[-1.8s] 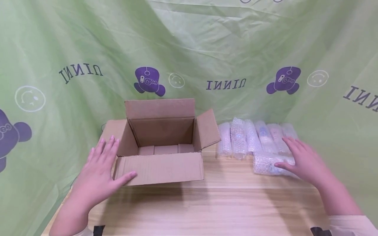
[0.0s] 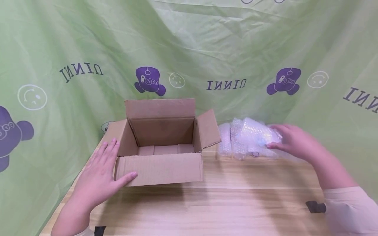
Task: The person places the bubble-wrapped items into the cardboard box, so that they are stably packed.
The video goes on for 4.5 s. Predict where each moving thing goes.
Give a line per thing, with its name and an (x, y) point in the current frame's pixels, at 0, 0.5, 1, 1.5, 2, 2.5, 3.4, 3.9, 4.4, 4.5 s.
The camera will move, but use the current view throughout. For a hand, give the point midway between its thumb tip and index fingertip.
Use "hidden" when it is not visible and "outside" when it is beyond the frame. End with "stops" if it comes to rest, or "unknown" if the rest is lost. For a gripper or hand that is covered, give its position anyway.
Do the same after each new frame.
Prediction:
wide bubble-wrapped item with blue patch: (270, 140) (243, 117) (213, 104) (187, 95) (166, 101) (160, 116) (160, 132) (164, 147) stops
right hand: (270, 137) (245, 115) (215, 101) (190, 93) (167, 97) (158, 113) (159, 130) (164, 124) (185, 108) (194, 105)

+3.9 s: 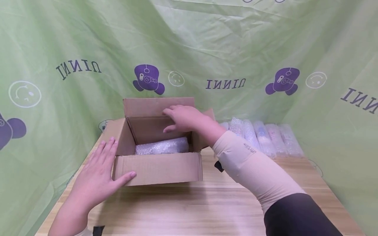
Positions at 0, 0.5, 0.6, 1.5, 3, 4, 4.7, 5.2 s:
pale pink bubble-wrapped roll: (224, 127) (224, 127) (224, 127) (224, 127) (225, 138) (231, 122) (231, 100) (215, 90)
right hand: (163, 123) (185, 107) (193, 104) (231, 112) (223, 137) (233, 122) (234, 99) (221, 90)

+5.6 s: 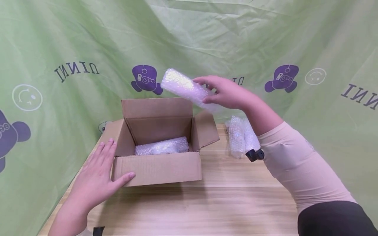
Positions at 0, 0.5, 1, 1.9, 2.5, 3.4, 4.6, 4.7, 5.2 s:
pale pink bubble-wrapped roll: (190, 90) (169, 111) (162, 133) (163, 149) stops
right hand: (198, 91) (174, 109) (166, 131) (168, 141) (193, 107) (234, 111) (235, 133) (235, 134) (236, 140)

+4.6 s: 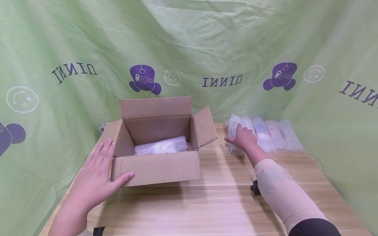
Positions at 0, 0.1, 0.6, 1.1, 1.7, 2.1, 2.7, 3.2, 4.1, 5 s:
loosely bubble-wrapped orange and blue item: (234, 134) (234, 134) (234, 134) (233, 135) (232, 136) (231, 135) (237, 117) (231, 102) (190, 97) (161, 127)
right hand: (234, 132) (234, 133) (235, 138) (233, 135) (234, 135) (235, 132) (239, 114) (237, 99) (196, 94) (161, 125)

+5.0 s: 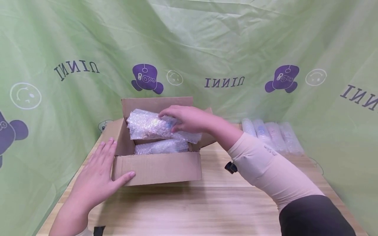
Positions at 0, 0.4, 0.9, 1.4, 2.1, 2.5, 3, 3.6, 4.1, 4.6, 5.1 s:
loosely bubble-wrapped orange and blue item: (164, 127) (158, 138) (163, 147) stops
slim lilac bubble-wrapped roll: (249, 129) (249, 129) (249, 129) (249, 129) (249, 129) (249, 129) (249, 129) (250, 135) (249, 134) (249, 129) (246, 117)
right hand: (164, 125) (159, 136) (164, 140) (182, 117) (233, 100) (246, 113) (252, 129) (249, 137) (250, 138) (250, 130) (248, 120)

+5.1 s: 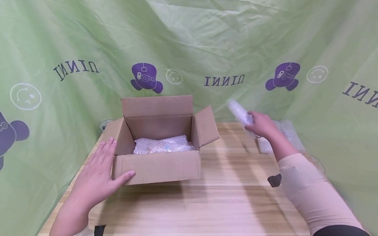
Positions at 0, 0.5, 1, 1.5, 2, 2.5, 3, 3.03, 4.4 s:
slim lilac bubble-wrapped roll: (245, 118) (237, 107) (216, 93) (185, 93) (162, 111) (158, 127) (161, 134) (161, 134) (167, 136)
right hand: (248, 119) (242, 108) (226, 96) (196, 96) (171, 112) (165, 127) (168, 133) (169, 134) (208, 98)

